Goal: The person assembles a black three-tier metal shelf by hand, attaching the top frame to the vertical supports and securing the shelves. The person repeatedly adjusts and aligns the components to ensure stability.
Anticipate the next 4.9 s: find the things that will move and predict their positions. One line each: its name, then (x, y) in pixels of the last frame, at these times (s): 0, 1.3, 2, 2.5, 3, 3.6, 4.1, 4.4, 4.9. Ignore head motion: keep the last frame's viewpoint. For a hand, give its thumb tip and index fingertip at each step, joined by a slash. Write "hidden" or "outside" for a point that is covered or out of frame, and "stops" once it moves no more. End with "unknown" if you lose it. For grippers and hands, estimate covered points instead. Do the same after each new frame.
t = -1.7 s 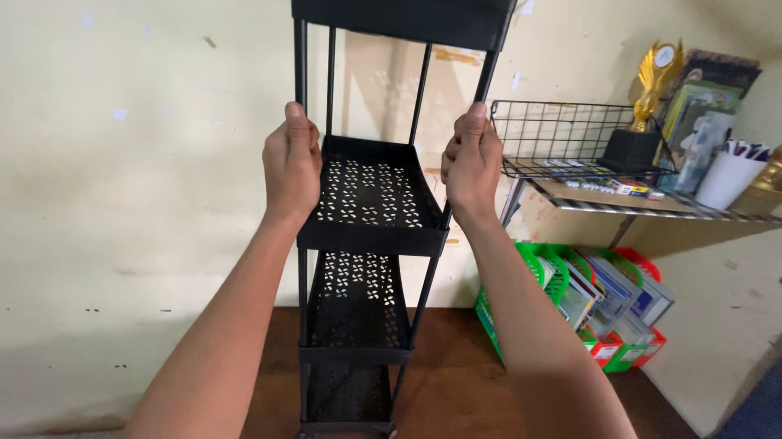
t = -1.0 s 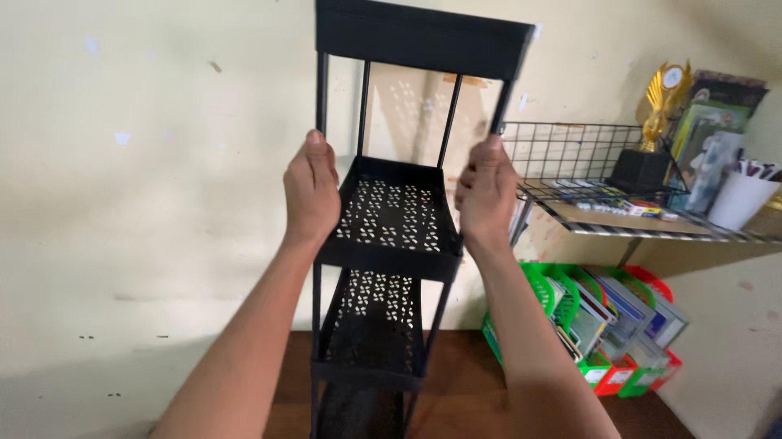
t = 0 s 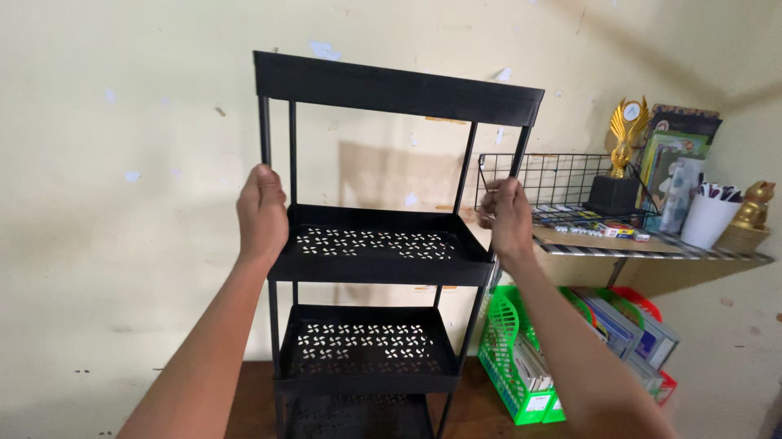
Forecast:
black tiered shelf cart on wheels: (371, 293) (367, 293) (365, 301) (382, 296) (385, 301) (383, 300) (385, 302) (378, 298) (373, 306)
left hand: (262, 162)/(280, 191) (291, 305)/(279, 326) (284, 315)/(280, 327) (349, 368)/(343, 343) (344, 322)/(344, 350) (338, 325)/(342, 335) (318, 346)/(325, 326) (306, 313)/(307, 320) (262, 318)/(283, 329)
right hand: (511, 182)/(490, 192) (453, 303)/(470, 319) (460, 310)/(471, 322) (415, 351)/(421, 349) (464, 312)/(443, 331) (458, 320)/(438, 339) (394, 365)/(395, 348) (472, 319)/(491, 311) (493, 322)/(478, 336)

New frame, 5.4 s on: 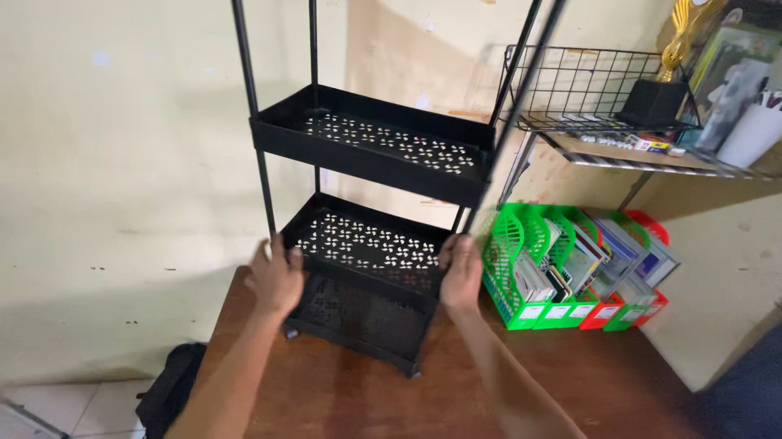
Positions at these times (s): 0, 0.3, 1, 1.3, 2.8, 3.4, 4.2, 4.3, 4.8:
black tiered shelf cart on wheels: (370, 198) (375, 211) (365, 210) (367, 209) (378, 207) (386, 225) (373, 222) (354, 224) (352, 228)
left hand: (299, 244)/(279, 228) (382, 268)/(388, 242) (293, 222)/(314, 245) (297, 216)/(318, 240) (275, 271)/(283, 265) (292, 323)/(295, 324) (349, 376)/(335, 365) (365, 384)/(357, 367) (329, 384)/(329, 380)
right hand: (468, 239)/(447, 249) (408, 261)/(401, 263) (430, 245)/(417, 265) (426, 237)/(416, 259) (459, 281)/(466, 277) (448, 334)/(446, 328) (426, 356)/(426, 355) (394, 384)/(402, 368) (408, 344)/(412, 332)

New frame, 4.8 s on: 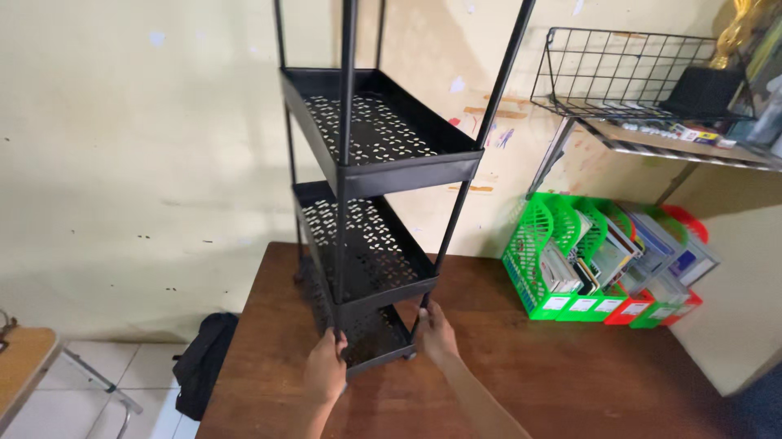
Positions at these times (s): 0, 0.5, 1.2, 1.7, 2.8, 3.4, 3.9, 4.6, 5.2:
black tiered shelf cart on wheels: (367, 193) (390, 188) (401, 194) (411, 189) (395, 182) (398, 181) (353, 187) (374, 185) (389, 188)
left hand: (338, 341)/(339, 337) (326, 321)/(334, 312) (340, 320)/(307, 291) (337, 317)/(335, 303) (306, 274)/(303, 271) (308, 281)/(302, 275) (377, 341)/(364, 317) (321, 324)/(325, 308) (321, 313)/(315, 311)
right hand: (418, 310)/(422, 299) (422, 323)/(420, 317) (406, 345)/(411, 340) (355, 340)/(361, 329) (459, 295)/(462, 301) (461, 295)/(462, 297) (432, 340)/(427, 332) (417, 312)/(416, 306) (413, 330)/(422, 328)

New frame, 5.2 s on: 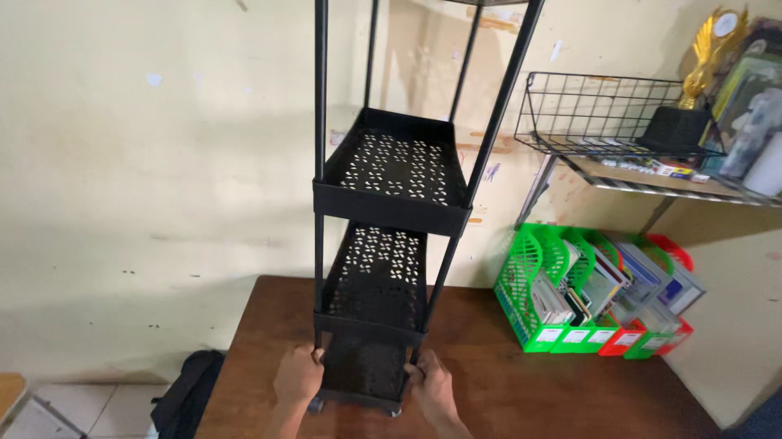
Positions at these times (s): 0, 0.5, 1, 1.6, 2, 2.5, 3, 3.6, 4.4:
black tiered shelf cart on wheels: (384, 222) (399, 220) (400, 220) (398, 229) (385, 228) (384, 222) (394, 219) (400, 213) (393, 215)
left hand: (317, 353)/(310, 351) (346, 345)/(347, 333) (311, 314)/(313, 310) (304, 313)/(303, 307) (359, 383)/(354, 360) (333, 359)/(330, 352) (313, 318)/(312, 306) (315, 304)/(297, 287) (309, 285)/(301, 275)
right hand: (413, 366)/(423, 364) (359, 378)/(363, 352) (466, 330)/(481, 331) (464, 355)/(468, 346) (404, 402)/(410, 398) (418, 360)/(422, 360) (363, 395)/(363, 361) (472, 293)/(485, 286) (468, 288)/(480, 302)

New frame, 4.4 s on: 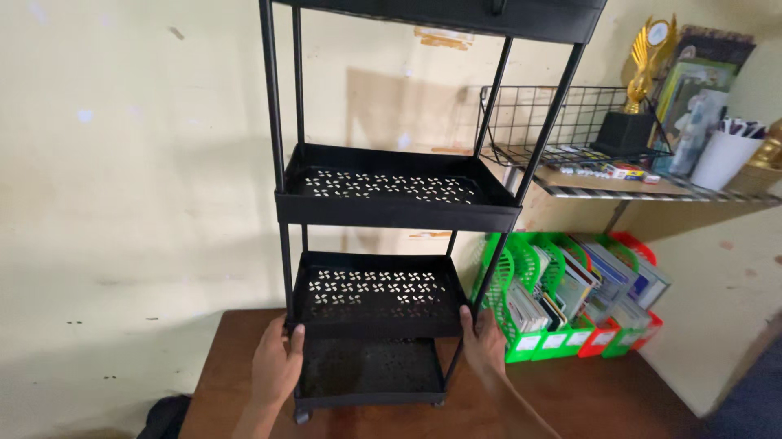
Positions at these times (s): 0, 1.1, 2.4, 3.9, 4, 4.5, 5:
black tiered shelf cart on wheels: (384, 241) (382, 237) (366, 231) (382, 219) stops
left hand: (301, 324)/(291, 313) (310, 323)/(294, 300) (297, 308)/(284, 299) (303, 260)/(278, 214) (308, 239)/(291, 185) (363, 113)/(360, 21) (392, 62)/outside
right hand: (464, 309)/(477, 321) (465, 303)/(469, 305) (448, 293)/(451, 293) (446, 262)/(478, 229) (449, 245)/(480, 204) (454, 111)/(480, 36) (450, 56)/outside

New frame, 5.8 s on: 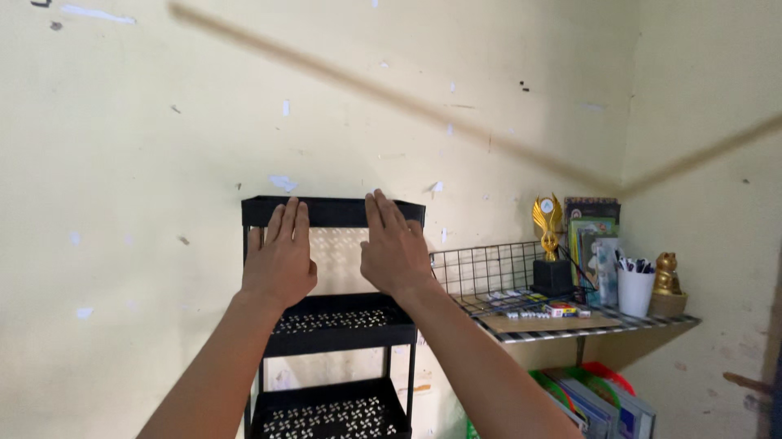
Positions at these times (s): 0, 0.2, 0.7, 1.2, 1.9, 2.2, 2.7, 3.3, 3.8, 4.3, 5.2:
left hand: (306, 264)/(299, 205) (304, 265)/(297, 208) (310, 281)/(303, 221) (315, 315)/(309, 250) (317, 391)/(309, 322) (320, 413)/(315, 346) (329, 436)/(325, 369) outside/(328, 385) outside/(330, 406) outside/(327, 434) outside
right hand: (364, 246)/(372, 196) (368, 247)/(375, 196) (370, 258)/(378, 206) (380, 291)/(384, 236) (379, 355)/(379, 299) (381, 376)/(381, 322) (382, 398)/(378, 342) (380, 416)/(376, 362) (384, 434)/(377, 383) outside/(378, 413) outside

